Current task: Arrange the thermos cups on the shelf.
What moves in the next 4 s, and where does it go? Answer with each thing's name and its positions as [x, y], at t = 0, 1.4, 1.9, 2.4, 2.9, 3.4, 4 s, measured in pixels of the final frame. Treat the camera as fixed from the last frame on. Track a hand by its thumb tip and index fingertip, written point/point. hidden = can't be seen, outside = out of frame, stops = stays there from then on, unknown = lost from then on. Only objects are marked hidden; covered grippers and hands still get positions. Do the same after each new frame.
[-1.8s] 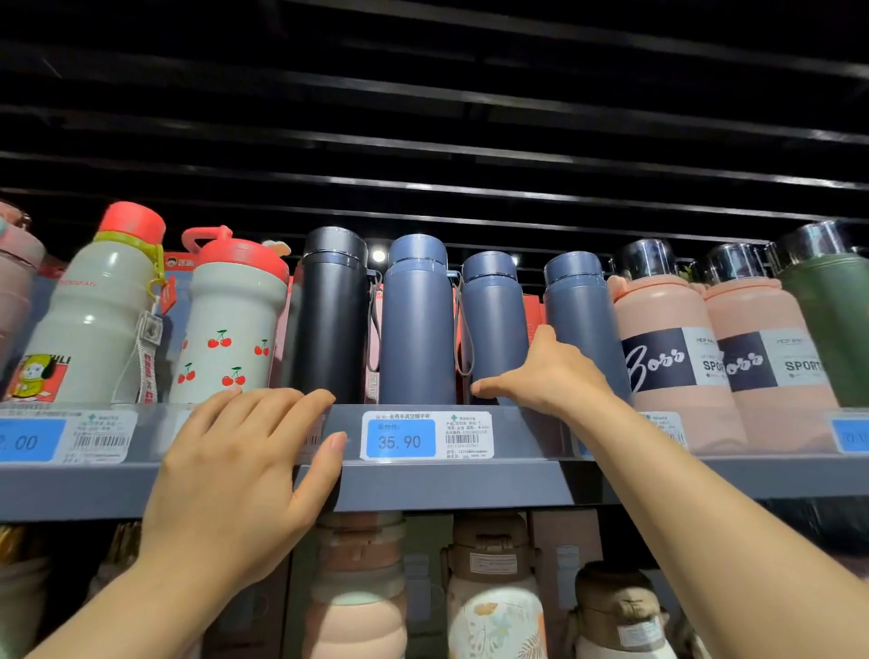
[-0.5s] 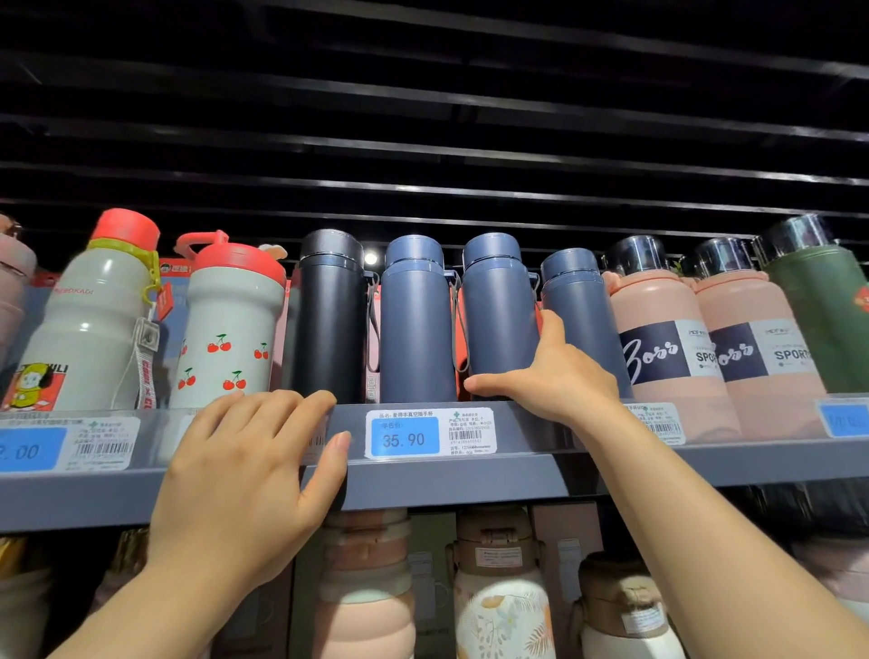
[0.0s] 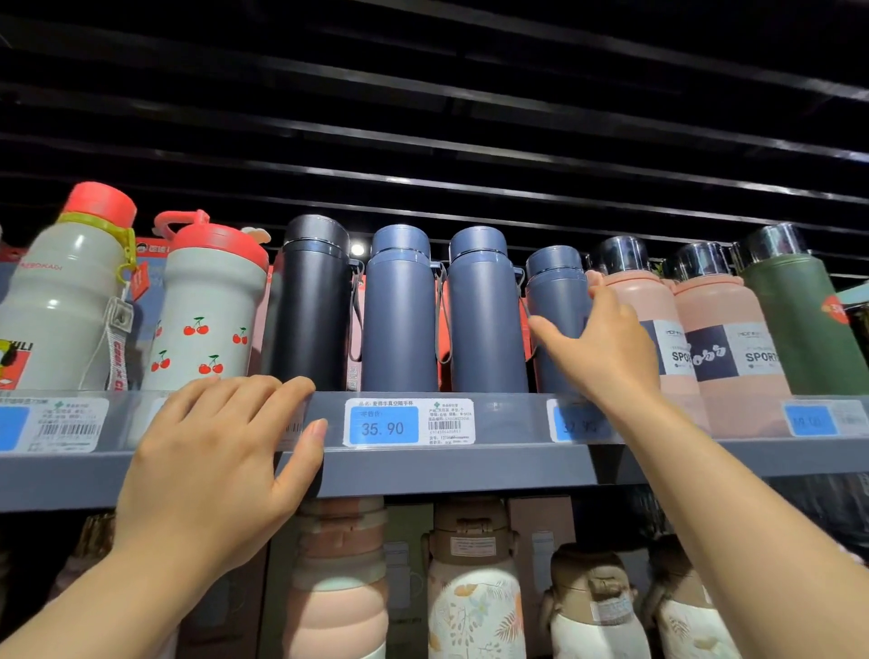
left hand: [307, 418]/[290, 396] [332, 432]/[311, 380] [331, 430]/[308, 380] [331, 429]/[306, 378] [332, 430]/[309, 382] [311, 511]/[316, 423] outside
right hand: [530, 317]/[589, 289] [529, 360]/[593, 330] [536, 356]/[595, 325] [521, 362]/[594, 326] [534, 353]/[600, 316] [418, 545]/[432, 453] outside

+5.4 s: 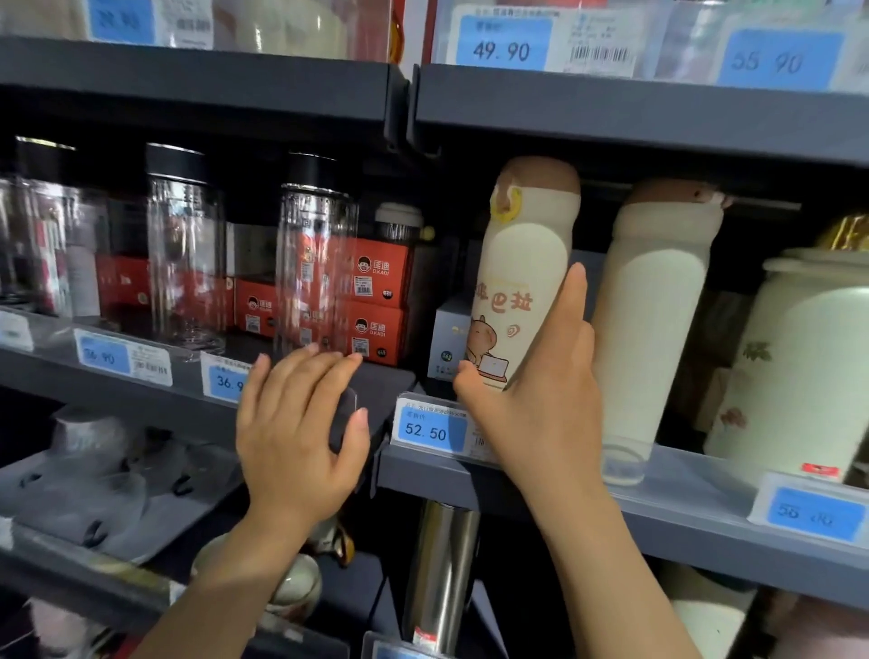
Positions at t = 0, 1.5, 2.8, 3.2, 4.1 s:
cream capybara thermos: [520, 288] [495, 298] stops
cream capybara thermos: [649, 326] [649, 326] [638, 325] [628, 327] [616, 327]
right hand: [459, 367]/[573, 260] [584, 347]/[695, 291] [579, 380]/[710, 284] [568, 379]/[680, 289] [674, 378]/[783, 315]

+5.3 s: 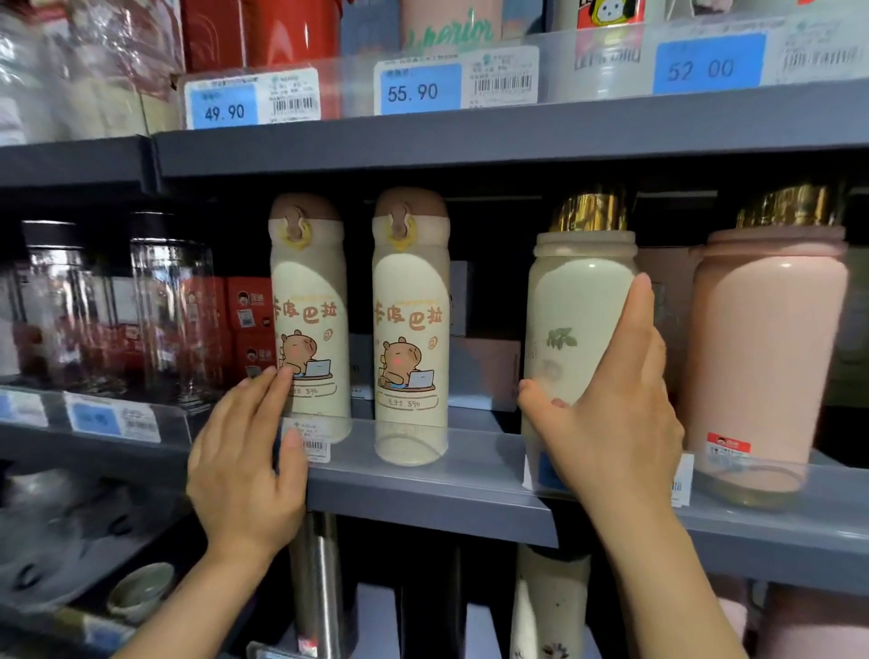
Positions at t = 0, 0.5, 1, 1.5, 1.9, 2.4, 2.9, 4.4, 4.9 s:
pink blossom thermos with gold cap: [760, 351] [760, 351] [760, 351] [760, 351] [760, 351] [749, 338] [734, 341] [748, 341] [754, 342]
left hand: [287, 421]/[277, 369] [288, 424]/[271, 366] [287, 425]/[273, 368] [287, 425]/[274, 370] [286, 428]/[277, 371] [281, 437]/[282, 385] [324, 459]/[318, 397] [548, 489]/[551, 424] [547, 488]/[550, 422]
right hand: [531, 386]/[639, 277] [518, 384]/[642, 286] [507, 383]/[647, 281] [497, 385]/[634, 277] [516, 387]/[635, 269] [689, 382]/[842, 297] [675, 398]/[839, 282] [679, 389]/[858, 282] [684, 397]/[862, 285]

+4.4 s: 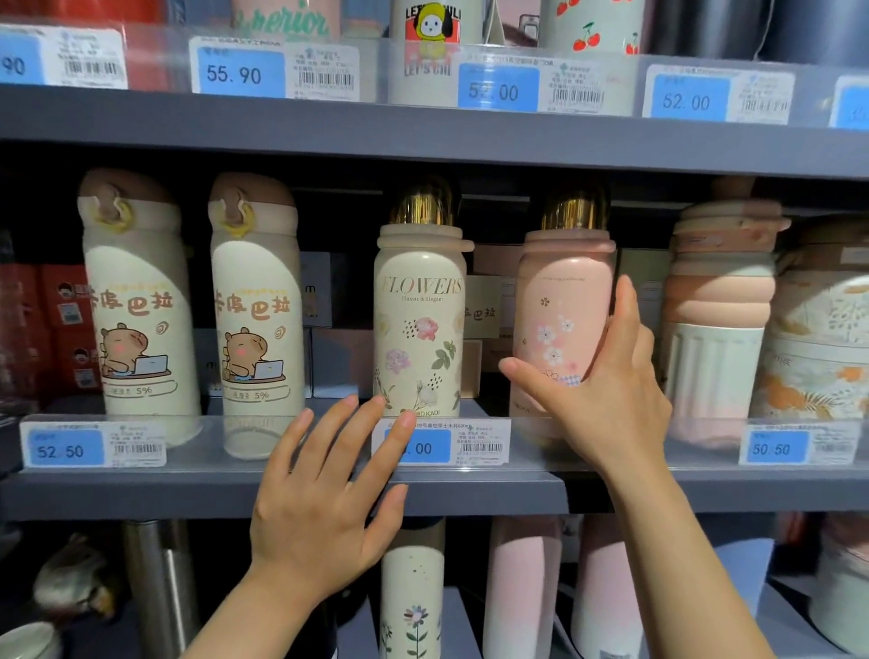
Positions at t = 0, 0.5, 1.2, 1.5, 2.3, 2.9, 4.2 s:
left hand: [396, 464]/[399, 403] [394, 463]/[397, 402] [396, 468]/[399, 405] [394, 471]/[400, 409] [596, 469]/[588, 404] [615, 450]/[584, 400] [615, 460]/[586, 407]
right hand: [504, 365]/[623, 275] [506, 371]/[624, 276] [510, 375]/[615, 281] [508, 373]/[608, 281] [657, 357]/[728, 276] [688, 365]/[772, 272] [692, 371]/[774, 268]

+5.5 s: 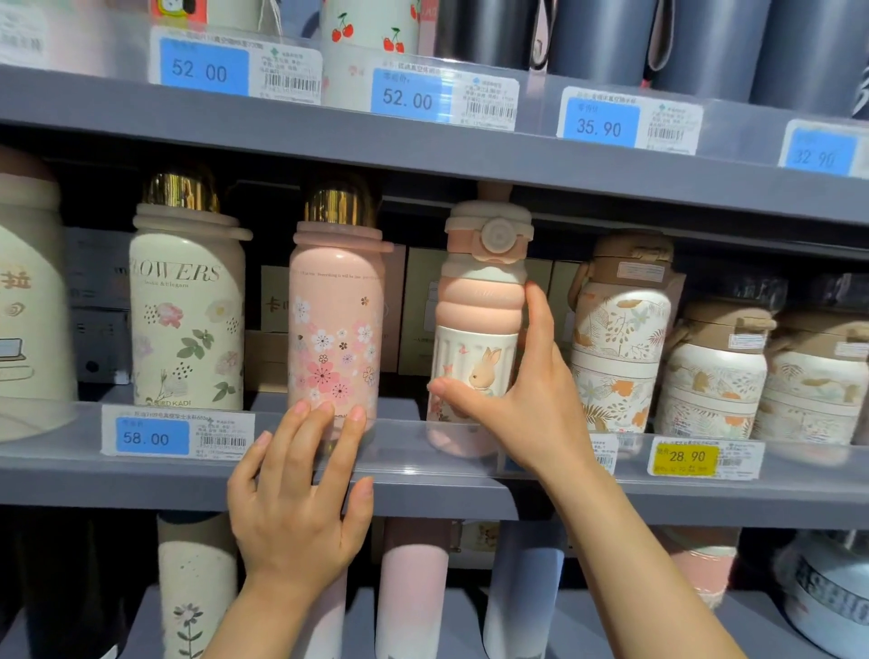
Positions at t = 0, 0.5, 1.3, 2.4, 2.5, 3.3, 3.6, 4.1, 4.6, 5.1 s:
tall leaf-print XIAOMAI cup with brown lid: [619, 342] [614, 338] [603, 341] [609, 342] [607, 343] [595, 343] [597, 339] [604, 338] stops
left hand: [359, 462]/[351, 406] [357, 462]/[349, 408] [357, 462]/[346, 409] [354, 461]/[346, 406] [355, 462]/[347, 408] [351, 454]/[341, 402] [527, 479]/[523, 414] [642, 466]/[638, 412] stops
right hand: [434, 383]/[528, 276] [563, 369]/[680, 290] [569, 375]/[678, 294] [558, 366]/[681, 296] [552, 366]/[683, 298] [551, 369]/[663, 290] [558, 375]/[675, 283] [669, 382]/[774, 298] [674, 398]/[783, 301] [685, 406]/[775, 306]

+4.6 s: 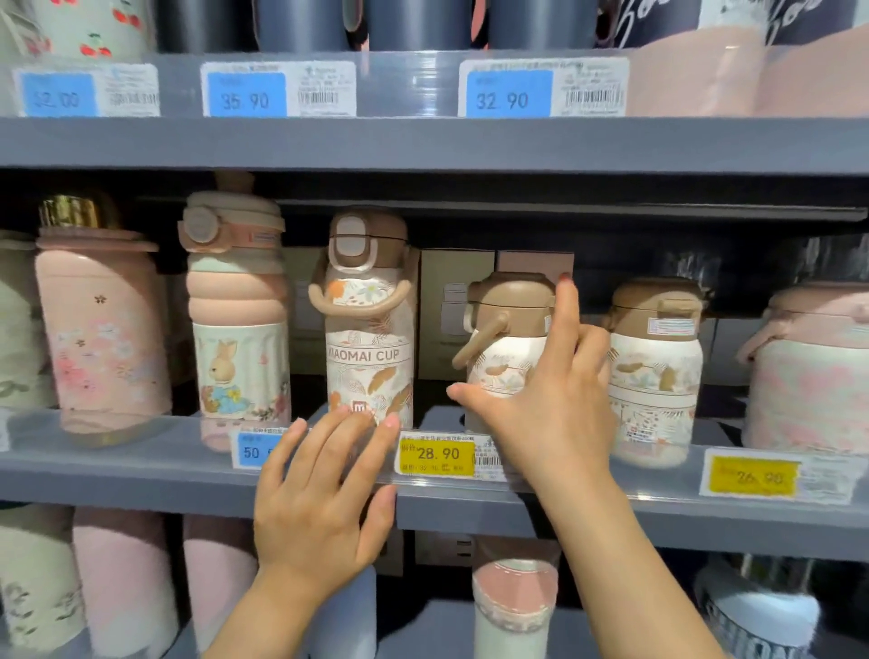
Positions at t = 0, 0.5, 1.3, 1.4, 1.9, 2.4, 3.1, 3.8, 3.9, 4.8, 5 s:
left hand: [384, 463]/[386, 404] [384, 463]/[386, 404] [383, 466]/[384, 405] [383, 463]/[384, 402] [381, 465]/[385, 404] [381, 464]/[385, 403] [380, 464]/[382, 404] [380, 464]/[384, 403] [380, 464]/[384, 403] [600, 489]/[589, 417] [596, 486]/[588, 416]
right hand: [447, 389]/[562, 273] [460, 398]/[564, 280] [488, 374]/[586, 278] [580, 361]/[679, 294] [633, 388]/[734, 280] [633, 395]/[736, 275] [622, 412]/[731, 283] [613, 397]/[725, 278] [680, 367]/[802, 268] [805, 389]/outside [752, 390]/outside

